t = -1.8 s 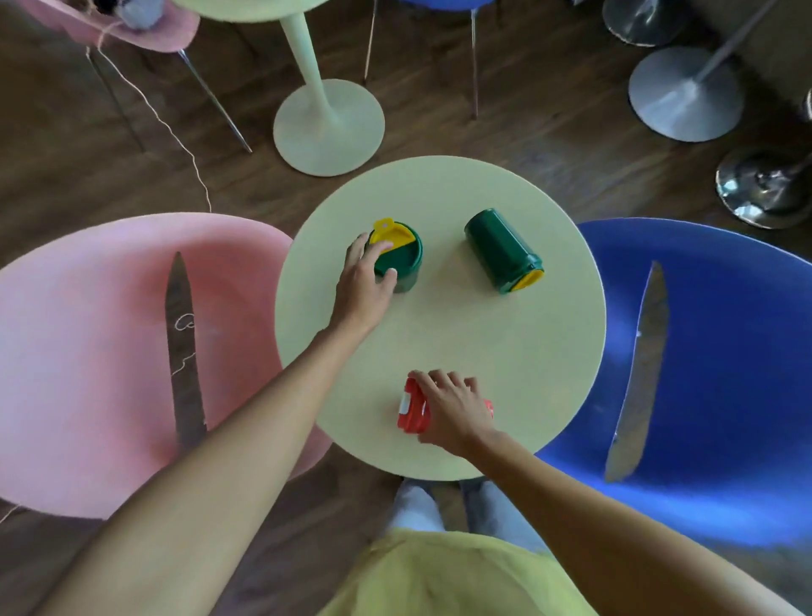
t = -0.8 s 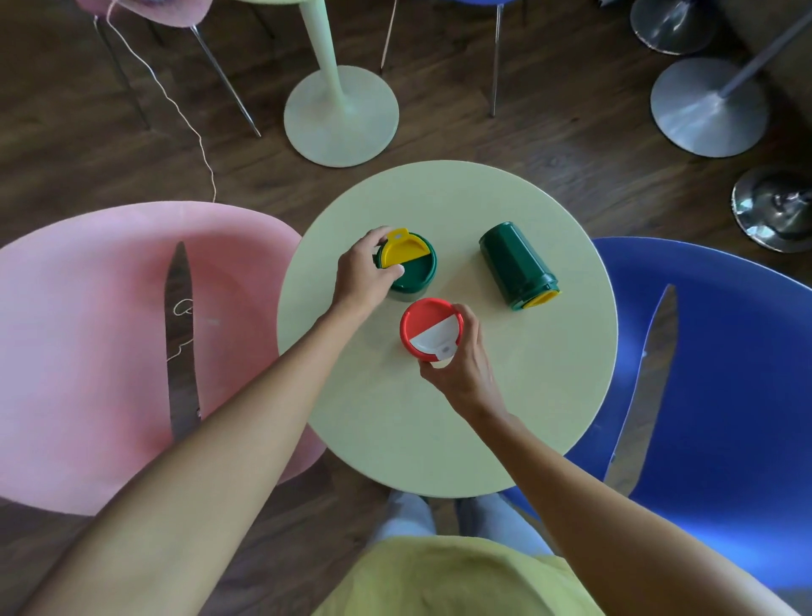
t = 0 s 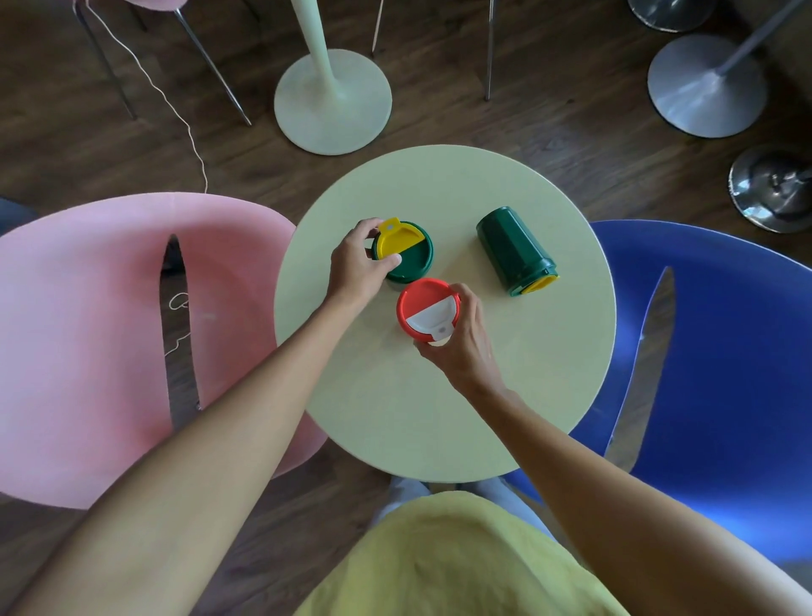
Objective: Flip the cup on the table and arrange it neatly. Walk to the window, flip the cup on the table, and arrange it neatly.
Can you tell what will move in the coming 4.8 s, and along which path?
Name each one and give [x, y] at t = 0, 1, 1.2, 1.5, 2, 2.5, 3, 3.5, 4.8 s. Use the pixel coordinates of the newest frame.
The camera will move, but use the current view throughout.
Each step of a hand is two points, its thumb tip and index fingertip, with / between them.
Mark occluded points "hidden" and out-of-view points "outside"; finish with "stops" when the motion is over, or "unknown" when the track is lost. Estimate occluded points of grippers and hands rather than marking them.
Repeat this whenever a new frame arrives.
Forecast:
green cup with yellow lid flap: [516, 251] [505, 251] [500, 254] [503, 254] [480, 261] [465, 258] [463, 259] [462, 260] hidden
left hand: [397, 256]/[380, 221] [418, 296]/[402, 266] [417, 294]/[395, 260] [411, 304]/[388, 298] [416, 311]/[407, 306] [406, 296]/[385, 288] [379, 267]/[374, 260] [374, 264]/[362, 256] outside
right hand: [416, 346]/[451, 288] [506, 303]/[525, 257] [503, 303]/[519, 258] [499, 300]/[520, 260] [466, 264]/[489, 230] [453, 257]/[475, 230] [462, 262]/[474, 238] [465, 256]/[482, 233] outside

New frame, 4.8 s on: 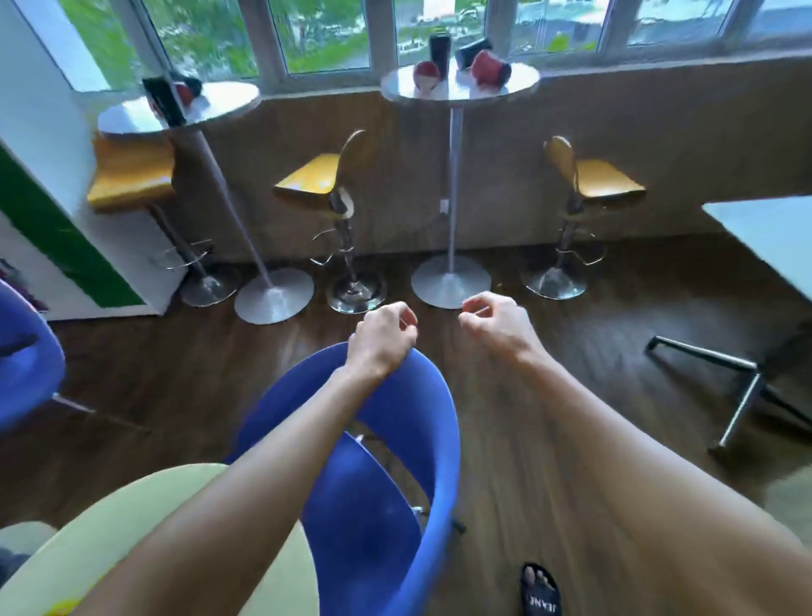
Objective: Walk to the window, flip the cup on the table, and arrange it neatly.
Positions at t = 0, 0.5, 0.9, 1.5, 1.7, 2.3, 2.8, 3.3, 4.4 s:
left hand: [411, 328]/[418, 325] [508, 144]/[510, 143] [483, 69]/[483, 69] [441, 48]/[438, 45] [426, 48]/[430, 47] [419, 73]/[439, 63] [425, 81]/[438, 62] [439, 56]/[420, 50] [439, 63]/[424, 53]
right hand: [463, 318]/[460, 313] [556, 133]/[550, 132] [517, 63]/[514, 63] [477, 42]/[475, 42] [465, 47]/[463, 46] [446, 45]/[446, 28] [444, 48]/[444, 35] [443, 49]/[444, 35] [450, 47]/[443, 35]

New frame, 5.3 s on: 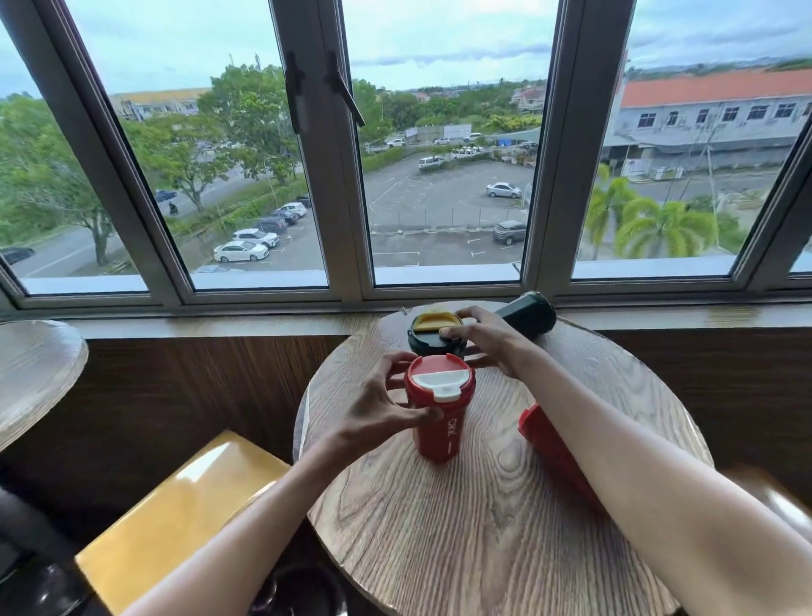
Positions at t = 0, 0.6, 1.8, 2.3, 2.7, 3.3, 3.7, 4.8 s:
red cup with white lid flap: [558, 451] [558, 451] [558, 430] [535, 403] [536, 408] [525, 412] [518, 412] [504, 403]
left hand: [442, 417]/[421, 359] [443, 412]/[425, 358] [449, 357]/[446, 331] stops
right hand: [440, 334]/[448, 319] [441, 334]/[450, 317] [527, 437]/[576, 377] [503, 416]/[561, 371] [544, 434]/[557, 354] [536, 421]/[504, 372] [511, 423]/[497, 362] [494, 417]/[513, 343]

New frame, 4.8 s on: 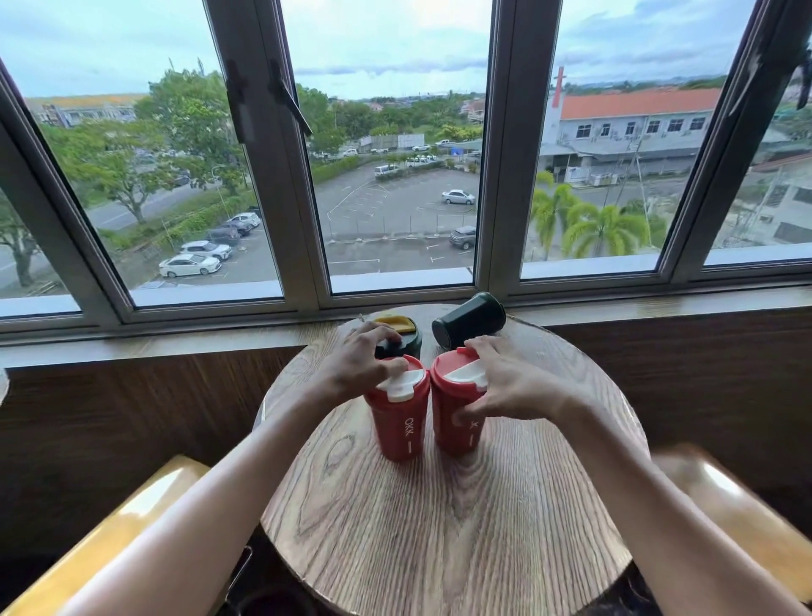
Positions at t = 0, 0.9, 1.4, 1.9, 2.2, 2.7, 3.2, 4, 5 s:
green cup with yellow lid flap: [398, 339] [401, 339] [403, 337] [394, 342] [393, 342] [393, 343] [391, 343] [390, 343] [380, 346]
green cup with yellow lid flap: [468, 320] [468, 320] [468, 322] [463, 313] [448, 315] [445, 320] [445, 323] [452, 325] [444, 326]
left hand: [407, 358]/[402, 337] [406, 340]/[403, 323] [417, 348]/[409, 336] [390, 331]/[384, 314] [388, 332]/[385, 318] [390, 326]/[386, 316] [390, 328]/[385, 317] [390, 328]/[382, 317] [376, 327]/[373, 319]
right hand: [448, 414]/[463, 342] [486, 325]/[496, 323] [466, 300]/[497, 308] [456, 309]/[477, 291] [439, 324]/[449, 299] [438, 326]/[438, 303] [437, 321]/[431, 315] [444, 329]/[438, 323] [434, 331]/[431, 327]

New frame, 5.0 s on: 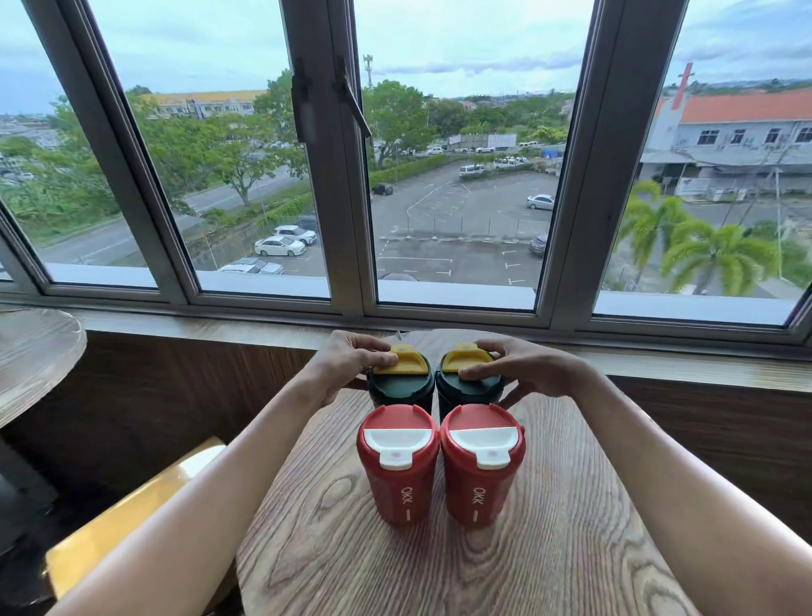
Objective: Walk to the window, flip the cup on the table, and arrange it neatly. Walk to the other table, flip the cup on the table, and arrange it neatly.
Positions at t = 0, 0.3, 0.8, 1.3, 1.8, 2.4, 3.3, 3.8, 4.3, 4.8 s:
left hand: [397, 360]/[396, 350] [398, 358]/[397, 350] [380, 338]/[383, 337] [203, 330]/[207, 328] outside outside outside outside outside outside
right hand: [461, 378]/[462, 369] [463, 371]/[463, 367] [463, 326]/[465, 314] [266, 321]/[265, 312] outside outside outside outside outside outside

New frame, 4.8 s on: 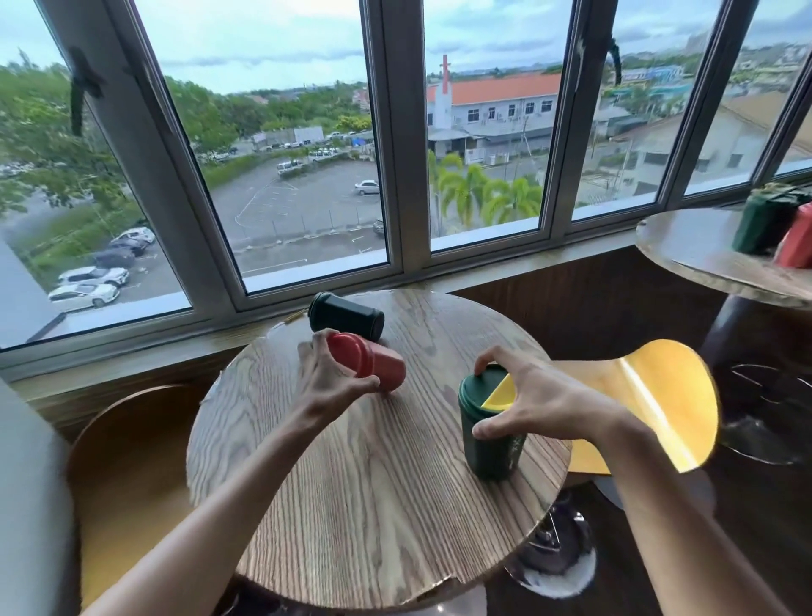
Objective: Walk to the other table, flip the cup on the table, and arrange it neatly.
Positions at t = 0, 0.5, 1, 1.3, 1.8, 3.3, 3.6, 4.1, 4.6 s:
red cup with white lid flap: [368, 362] [367, 370] [361, 372] stops
green cup with yellow lid flap: [494, 424] [489, 420] [490, 420] [489, 419] [444, 385] [415, 365] stops
left hand: [380, 384]/[339, 335] [395, 368]/[351, 312] [366, 392]/[343, 330] [376, 399]/[360, 350] [371, 403]/[354, 355] [334, 329]/[332, 326] [342, 335]/[341, 325] [344, 345]/[334, 345] [342, 345]/[335, 347]
right hand: [473, 434]/[470, 372] [470, 429]/[470, 367] [472, 434]/[470, 370] [483, 442]/[473, 370] [431, 394]/[440, 341] [419, 298]/[420, 298] [382, 300]/[384, 295] [330, 322]/[342, 316] [366, 325]/[361, 295]

